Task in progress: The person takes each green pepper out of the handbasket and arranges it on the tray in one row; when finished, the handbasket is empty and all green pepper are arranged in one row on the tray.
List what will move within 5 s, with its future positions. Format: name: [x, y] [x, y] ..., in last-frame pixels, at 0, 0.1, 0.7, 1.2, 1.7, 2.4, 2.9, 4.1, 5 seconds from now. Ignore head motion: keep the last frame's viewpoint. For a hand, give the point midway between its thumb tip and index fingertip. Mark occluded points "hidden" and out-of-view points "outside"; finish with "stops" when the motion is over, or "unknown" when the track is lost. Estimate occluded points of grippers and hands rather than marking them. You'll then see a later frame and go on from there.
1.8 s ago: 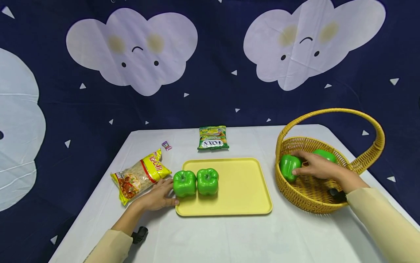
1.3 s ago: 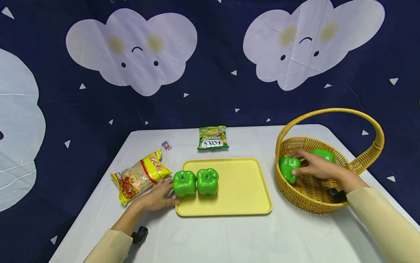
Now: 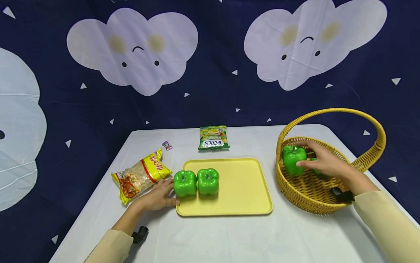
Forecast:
green bell pepper: [294, 160] [295, 158] [299, 157] [293, 159] [275, 164] [250, 170] [241, 175] [230, 181] [230, 181]
right hand: [297, 154] [298, 153] [303, 153] [297, 158] [279, 164] [253, 169] [243, 175] [233, 180] [232, 181]

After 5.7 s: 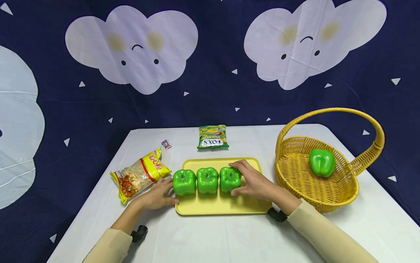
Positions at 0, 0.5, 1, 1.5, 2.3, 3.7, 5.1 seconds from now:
green bell pepper: [322, 163] [322, 163] [322, 163] [322, 163] [321, 163] [322, 163] [319, 180]
right hand: [231, 179] [237, 176] [254, 168] [280, 162] [312, 161] [321, 159] [316, 168]

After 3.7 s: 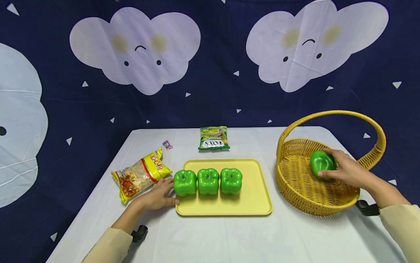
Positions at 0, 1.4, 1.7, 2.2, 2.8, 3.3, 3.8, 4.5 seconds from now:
green bell pepper: [323, 165] [320, 182] [320, 183] [320, 183] [318, 179] [315, 172] [307, 170] [291, 170]
right hand: [322, 161] [317, 170] [316, 170] [316, 171] [316, 171] [315, 166] [311, 167] [295, 170]

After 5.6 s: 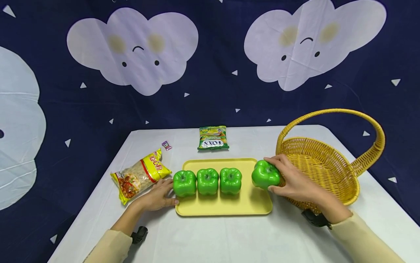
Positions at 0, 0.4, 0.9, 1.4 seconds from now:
green bell pepper: [266, 175] [260, 177] [255, 179] [254, 180]
right hand: [268, 174] [262, 177] [259, 179] [258, 180]

